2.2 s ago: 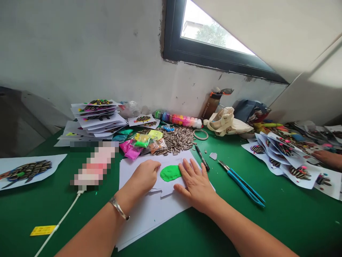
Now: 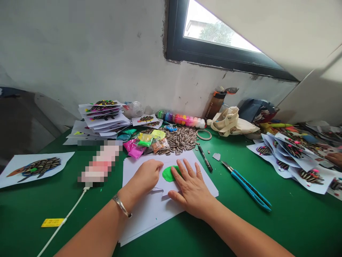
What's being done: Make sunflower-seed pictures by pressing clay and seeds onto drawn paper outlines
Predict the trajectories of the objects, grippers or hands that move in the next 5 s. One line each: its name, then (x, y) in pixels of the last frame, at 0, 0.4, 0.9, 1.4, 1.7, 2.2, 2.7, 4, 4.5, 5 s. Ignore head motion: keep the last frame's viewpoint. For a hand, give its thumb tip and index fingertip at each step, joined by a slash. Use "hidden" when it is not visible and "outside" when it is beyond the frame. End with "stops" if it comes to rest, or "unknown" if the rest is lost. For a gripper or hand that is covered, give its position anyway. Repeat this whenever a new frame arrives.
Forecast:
left hand: (158, 168)/(164, 171) (158, 168)/(163, 171) (158, 167)/(164, 170) (158, 168)/(163, 170) (159, 167)/(164, 170) (166, 172)/(172, 172) (168, 179)/(173, 175) (169, 180)/(174, 172) stops
right hand: (169, 194)/(171, 169) (174, 188)/(177, 167) (176, 179)/(176, 162) (177, 176)/(173, 163) (179, 174)/(175, 161) (185, 182)/(175, 178) (181, 200)/(172, 181) (185, 195)/(177, 180) (186, 194)/(178, 178) (182, 195)/(174, 177)

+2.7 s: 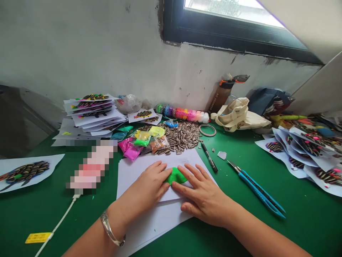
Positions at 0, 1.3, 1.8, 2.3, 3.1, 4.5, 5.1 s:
right hand: (182, 208)/(172, 185) (187, 201)/(178, 183) (188, 200)/(179, 182) (184, 202)/(175, 180) (183, 198)/(175, 174) (182, 154)/(179, 157) (195, 178)/(192, 183)

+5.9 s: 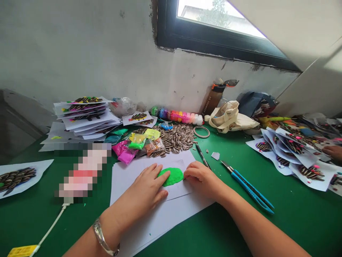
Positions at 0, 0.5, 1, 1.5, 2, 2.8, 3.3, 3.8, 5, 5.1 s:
striped sunflower seed: (184, 179) (183, 179) hidden hidden hidden hidden hidden hidden (174, 162) (178, 165)
left hand: (164, 190)/(169, 174) (165, 190)/(169, 174) (165, 190)/(169, 175) (165, 190)/(169, 175) (164, 191)/(169, 175) (165, 192)/(170, 177) (165, 192)/(170, 176) (159, 194)/(164, 182) (159, 189)/(163, 176) (158, 190)/(162, 176)
right hand: (187, 175)/(183, 180) (185, 176)/(184, 181) (184, 168)/(181, 170) (181, 166)/(177, 170) (175, 165)/(171, 170) (168, 165)/(165, 171) (164, 166)/(162, 172) (163, 167)/(162, 172) (177, 160)/(174, 164) (180, 163)/(178, 167)

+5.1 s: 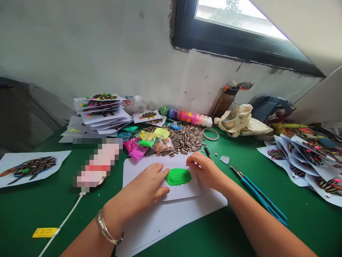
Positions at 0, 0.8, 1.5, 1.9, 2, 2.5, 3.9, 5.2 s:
striped sunflower seed: (188, 165) (181, 188) (181, 187) (181, 187) (180, 186) hidden hidden hidden
right hand: (190, 163)/(188, 168) (184, 187)/(183, 191) (185, 183)/(184, 188) (185, 183)/(184, 190) (184, 184)/(183, 190) (182, 184)/(181, 190) (177, 188)/(175, 193) (171, 185)/(168, 191)

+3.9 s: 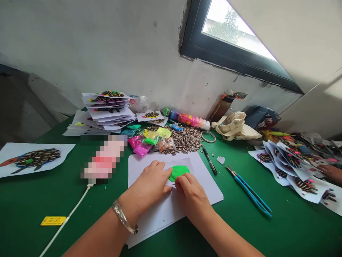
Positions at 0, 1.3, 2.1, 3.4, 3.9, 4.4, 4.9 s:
flattened green clay oval: (179, 173) (178, 171) (176, 171) (180, 166) stops
left hand: (168, 187)/(172, 174) (163, 186)/(169, 177) (164, 187)/(170, 176) (172, 192)/(175, 171) (170, 185)/(169, 165) stops
right hand: (179, 183)/(177, 187) (173, 180)/(171, 186) (181, 173)/(177, 176) (198, 157)/(193, 158) (173, 196)/(172, 168) (171, 198)/(170, 169) (173, 191)/(176, 165)

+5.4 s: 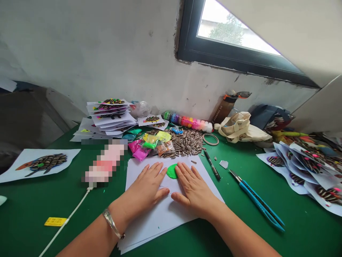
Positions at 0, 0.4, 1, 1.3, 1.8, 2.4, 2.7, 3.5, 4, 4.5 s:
left hand: (167, 190)/(168, 170) (167, 190)/(168, 170) (166, 191)/(167, 170) (166, 191)/(167, 170) (168, 191)/(168, 170) (168, 191)/(168, 170) (167, 189)/(166, 168) (159, 177)/(163, 167) (168, 187)/(172, 169) (168, 187)/(171, 170)
right hand: (173, 193)/(176, 167) (167, 199)/(169, 171) (166, 199)/(166, 172) (165, 198)/(168, 170) (167, 194)/(171, 168) (172, 186)/(177, 165) (172, 191)/(177, 170) (193, 180)/(187, 182) (180, 184)/(177, 173) (183, 183)/(178, 169)

